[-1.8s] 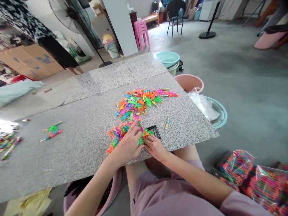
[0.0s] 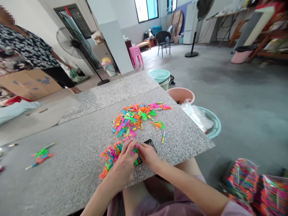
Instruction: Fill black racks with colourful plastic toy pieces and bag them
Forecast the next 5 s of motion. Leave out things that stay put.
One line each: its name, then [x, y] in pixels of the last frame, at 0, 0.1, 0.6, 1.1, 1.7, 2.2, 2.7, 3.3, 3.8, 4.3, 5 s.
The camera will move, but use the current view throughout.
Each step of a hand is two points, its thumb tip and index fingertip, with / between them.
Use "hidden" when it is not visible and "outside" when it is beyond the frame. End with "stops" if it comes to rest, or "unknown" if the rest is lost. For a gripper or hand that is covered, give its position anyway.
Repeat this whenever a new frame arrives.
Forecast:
green and orange plastic toy bunch: [158, 125] [158, 125] [158, 127] [163, 137] [167, 163] [160, 169] [163, 167] [164, 167] [164, 167] [166, 168] [166, 165]
small shiny toy tube: [163, 137] [163, 137] [166, 137] [168, 137] [181, 158] [184, 162] [177, 159] [176, 160] [177, 162] [177, 165] [176, 164]
left hand: [129, 166]/[138, 162] [130, 166]/[139, 161] [134, 173]/[140, 162] [162, 159]/[163, 153] [165, 160]/[162, 156] [168, 165]/[165, 164] [170, 168]/[166, 166] [173, 167]/[168, 165] [174, 165]/[170, 170] [174, 165]/[172, 170] [175, 165]/[169, 166]
right hand: [138, 152]/[132, 148] [139, 152]/[134, 146] [164, 132]/[164, 131] [165, 137]/[162, 136] [177, 159]/[175, 156] [181, 163]/[178, 158] [181, 161]/[172, 156] [180, 162]/[172, 156] [179, 164]/[171, 158] [181, 167]/[172, 160] [176, 166]/[169, 162]

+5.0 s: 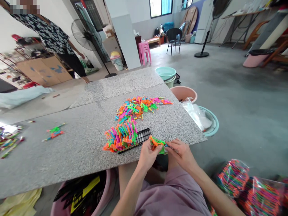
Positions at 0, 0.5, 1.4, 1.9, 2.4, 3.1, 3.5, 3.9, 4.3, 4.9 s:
green and orange plastic toy bunch: [158, 144] [166, 135] [167, 123] [167, 123] [165, 121] [164, 127] [143, 133] [135, 136] stops
small shiny toy tube: [166, 145] [173, 138] [172, 128] [172, 128] hidden hidden hidden hidden hidden hidden
left hand: [166, 145]/[161, 146] [157, 159]/[155, 149] [135, 144]/[137, 136] [136, 136]/[138, 131] [134, 133]/[135, 136] [131, 136]/[137, 135] [129, 138]/[136, 135] [130, 138]/[133, 140] [129, 136]/[133, 136] [132, 142]/[136, 132]
right hand: [167, 147]/[162, 145] [172, 138]/[171, 137] [136, 133]/[134, 134] [136, 132]/[134, 133] [163, 128]/[165, 123] [162, 134]/[164, 133] [140, 142]/[142, 139] [139, 144]/[138, 141] [139, 143]/[136, 142] [137, 145]/[136, 144]

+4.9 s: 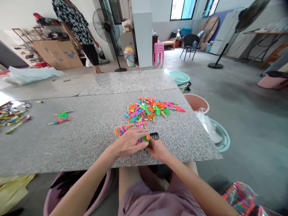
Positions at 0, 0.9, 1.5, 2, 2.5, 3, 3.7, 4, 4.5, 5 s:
green and orange plastic toy bunch: hidden hidden hidden [171, 129] [170, 125] [177, 145] [174, 181] [173, 182] [173, 182] [166, 178]
left hand: [148, 146]/[152, 135] [145, 147]/[152, 138] [145, 147]/[152, 138] [145, 147]/[151, 140] [145, 148]/[151, 136] [174, 149]/[167, 139] [178, 176]/[176, 176] [178, 175]/[177, 178] [177, 171]/[173, 181] [169, 185]/[168, 165]
right hand: [148, 148]/[147, 146] [157, 142]/[155, 140] [151, 140]/[147, 134] [147, 147]/[145, 146] [172, 131]/[171, 127] [174, 152]/[173, 155] [182, 171]/[171, 162] [185, 174]/[175, 165] [186, 176]/[174, 168] [168, 181]/[167, 175]

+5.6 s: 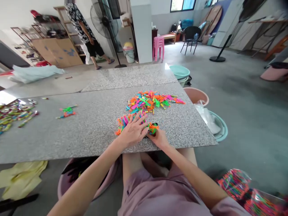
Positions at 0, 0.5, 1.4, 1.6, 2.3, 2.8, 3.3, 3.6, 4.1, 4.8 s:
green and orange plastic toy bunch: [153, 128] [146, 129] hidden hidden hidden hidden hidden hidden hidden hidden
green plastic toy piece: hidden hidden [157, 98] [157, 101] [167, 105] [148, 108] [141, 116] [141, 116] [141, 116] hidden
pink and green plastic toy bunch: hidden hidden hidden hidden hidden hidden hidden [148, 112] [154, 124] [142, 131]
left hand: [147, 129]/[150, 125] [143, 127]/[147, 126] [145, 130]/[145, 126] [145, 131]/[146, 126] [145, 131]/[146, 125] [144, 130]/[146, 125] [145, 133]/[146, 128] [139, 135]/[142, 129] [140, 134]/[143, 129] [143, 137]/[145, 128]
right hand: [148, 134]/[149, 134] [148, 134]/[147, 133] [161, 107]/[162, 103] [161, 111]/[161, 111] [157, 123]/[155, 122] [145, 123]/[143, 124] [143, 118]/[144, 116] [148, 115]/[149, 115] [147, 133]/[148, 132] [146, 138]/[144, 136]

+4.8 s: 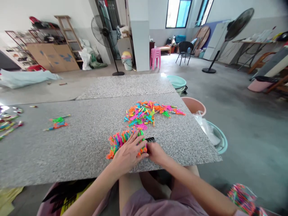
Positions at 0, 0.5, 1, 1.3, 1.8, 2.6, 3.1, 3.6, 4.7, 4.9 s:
blue and green plastic toy bunch: hidden [161, 121] [161, 121] [164, 124] [170, 127] [171, 123] [190, 135] [213, 147] [211, 154] [212, 154]
left hand: [147, 155]/[149, 145] [143, 152]/[148, 143] [146, 152]/[149, 144] [145, 153]/[148, 144] [145, 152]/[148, 143] [145, 152]/[148, 144] [150, 157]/[149, 133] [179, 158]/[174, 152] [177, 158]/[181, 161] [176, 160]/[181, 160]
right hand: [148, 154]/[146, 152] [153, 131]/[153, 125] [201, 120]/[197, 117] [159, 124]/[157, 126] [160, 140]/[158, 138] [157, 138]/[161, 133] [164, 153]/[167, 151] [177, 154]/[184, 158] [177, 151]/[181, 160] [184, 152]/[180, 157]

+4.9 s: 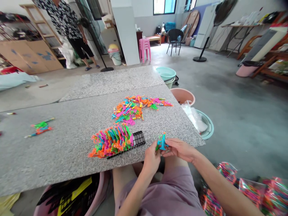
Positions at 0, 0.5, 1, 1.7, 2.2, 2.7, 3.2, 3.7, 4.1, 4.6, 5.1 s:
blue and green plastic toy bunch: [162, 143] [165, 146] [170, 145] [184, 154] [185, 156] [179, 158] [177, 154] [173, 152] [167, 150] [160, 143] [153, 126]
left hand: [160, 150]/[164, 149] [169, 150]/[167, 147] [167, 147]/[164, 150] [169, 151]/[170, 150] [166, 153]/[166, 154] [164, 155]/[162, 159] [167, 154]/[167, 153] [167, 152]/[166, 151] [168, 152]/[165, 152] [163, 146]/[160, 148] [138, 140]/[139, 129]
right hand: [164, 142]/[162, 147] [165, 143]/[171, 149] [171, 149]/[167, 145] [176, 156]/[169, 149] [177, 157]/[168, 152] [175, 163]/[166, 154] [175, 158]/[168, 150] [171, 156]/[165, 149] [166, 152]/[164, 153] [164, 148]/[162, 149] [152, 134]/[150, 134]

